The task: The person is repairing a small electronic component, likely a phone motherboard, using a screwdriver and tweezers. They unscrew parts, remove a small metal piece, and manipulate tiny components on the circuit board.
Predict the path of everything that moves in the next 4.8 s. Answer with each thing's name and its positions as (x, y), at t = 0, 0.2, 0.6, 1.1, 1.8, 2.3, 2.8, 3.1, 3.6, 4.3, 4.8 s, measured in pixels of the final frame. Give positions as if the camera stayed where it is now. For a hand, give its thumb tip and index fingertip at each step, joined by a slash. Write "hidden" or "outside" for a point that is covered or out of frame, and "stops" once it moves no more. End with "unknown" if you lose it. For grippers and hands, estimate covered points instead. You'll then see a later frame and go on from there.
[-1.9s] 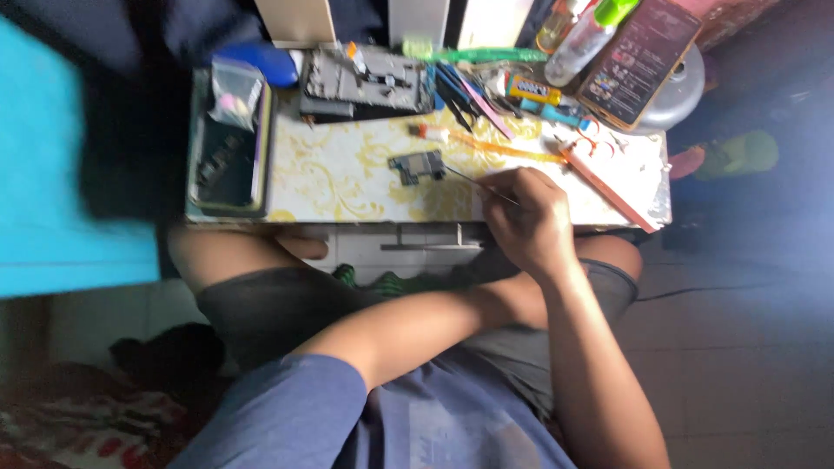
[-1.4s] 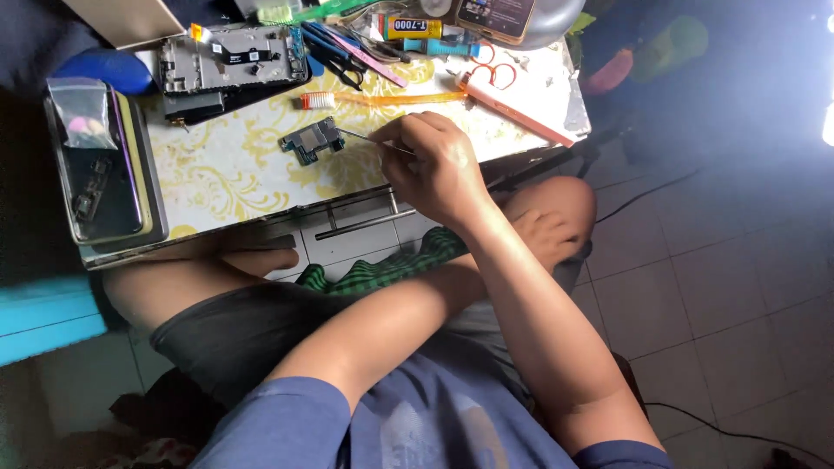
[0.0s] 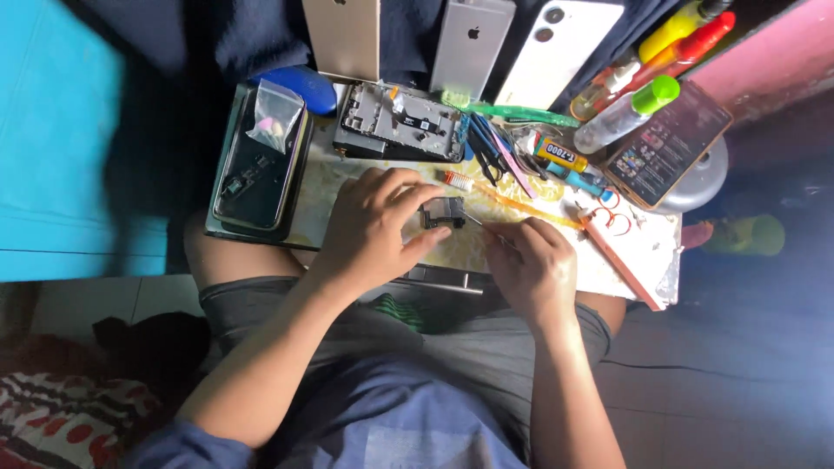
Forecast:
left hand: (440, 230)/(442, 191) (435, 225)/(436, 193) (436, 225)/(436, 199) (436, 222)/(439, 194) (424, 208)/(435, 187) (433, 270)/(442, 215) (433, 270)/(446, 206) (424, 266)/(450, 200) (413, 262)/(449, 206) stops

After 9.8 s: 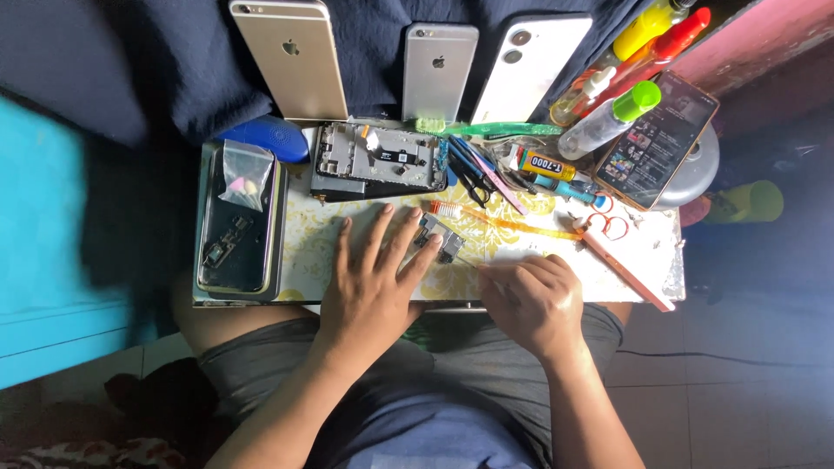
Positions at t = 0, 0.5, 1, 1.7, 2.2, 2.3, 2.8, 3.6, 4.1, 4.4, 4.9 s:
right hand: (484, 272)/(486, 272) (489, 270)/(490, 268) (492, 270)/(493, 269) (492, 270)/(490, 271) (490, 269)/(492, 268) (486, 270)/(488, 270) (488, 268)/(489, 266) (503, 270)/(502, 269) (496, 272)/(498, 268) (497, 268)/(501, 267) (497, 268)/(503, 273)

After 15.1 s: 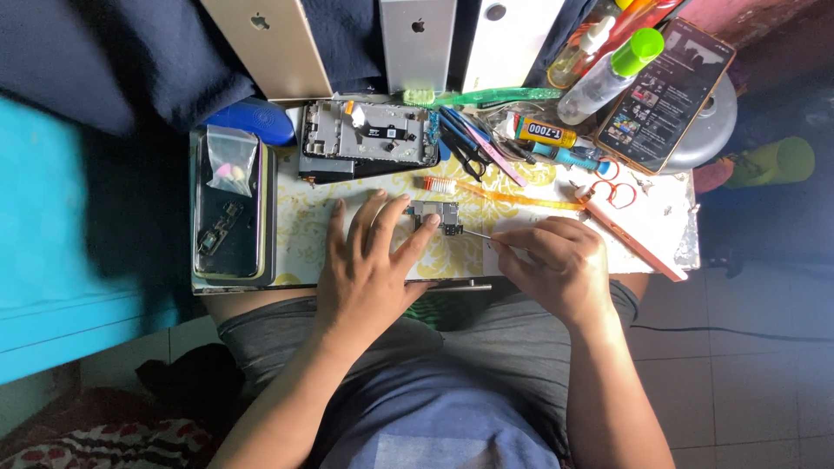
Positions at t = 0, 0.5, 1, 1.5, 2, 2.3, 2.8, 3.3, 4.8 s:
small phone circuit board: (435, 216) (444, 217) (444, 217) (444, 217) (440, 221) (415, 207) (407, 208) stops
thin metal screwdriver: (498, 240) (499, 245) (508, 259) (515, 258) (536, 237) (539, 235) (562, 229) hidden hidden
pink tweezers: (502, 162) (502, 162) (502, 162) (502, 162) (502, 162) (502, 162) (502, 162) (496, 154) (485, 241)
left hand: (426, 279)/(437, 217) (455, 278)/(434, 214) (493, 262)/(488, 219) (492, 248)/(490, 229) (453, 261)/(447, 227) (447, 273)/(431, 229) (473, 288)/(467, 241) (464, 285)/(457, 232) (440, 240)/(447, 227)
right hand: (490, 247)/(500, 238) (499, 248)/(506, 243) (505, 260)/(517, 261) (514, 257)/(523, 259) (542, 234)/(557, 246) (549, 234)/(553, 237) (570, 229)/(584, 225) (503, 166)/(512, 159) (503, 245)/(501, 241)

